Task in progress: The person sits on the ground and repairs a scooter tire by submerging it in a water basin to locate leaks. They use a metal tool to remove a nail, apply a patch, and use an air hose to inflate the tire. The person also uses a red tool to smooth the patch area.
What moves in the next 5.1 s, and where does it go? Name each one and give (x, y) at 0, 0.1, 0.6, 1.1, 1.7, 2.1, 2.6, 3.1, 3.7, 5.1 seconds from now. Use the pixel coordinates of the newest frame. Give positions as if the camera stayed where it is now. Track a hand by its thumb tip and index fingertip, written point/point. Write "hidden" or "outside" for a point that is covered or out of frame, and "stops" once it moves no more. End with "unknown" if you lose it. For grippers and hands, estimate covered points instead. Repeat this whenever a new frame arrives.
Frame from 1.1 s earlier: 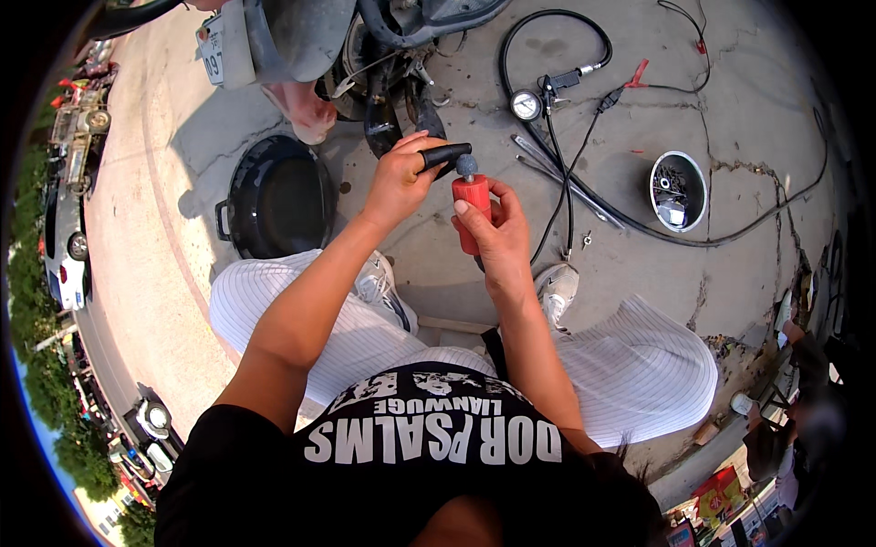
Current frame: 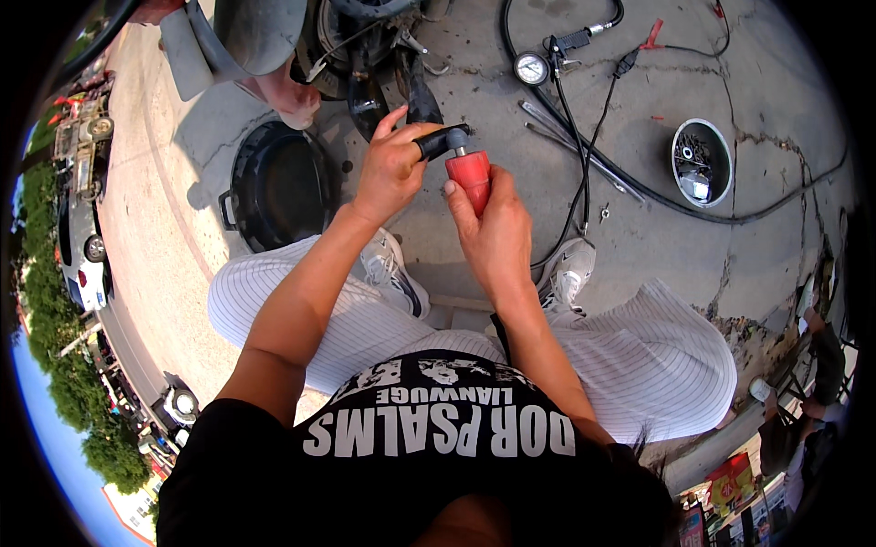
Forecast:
red rotary grinder: (471, 176) (456, 180) (454, 180) (462, 179) (458, 179) (471, 176) (462, 178) (456, 179) (467, 179) (477, 180)
left hand: (422, 154)/(446, 139) (421, 153)/(446, 140) (423, 155)/(445, 141) (424, 156)/(446, 142) (425, 155)/(445, 142) (425, 156)/(447, 146) (425, 154)/(438, 148) (424, 155)/(442, 147) (419, 158)/(444, 148) (418, 162)/(431, 159)

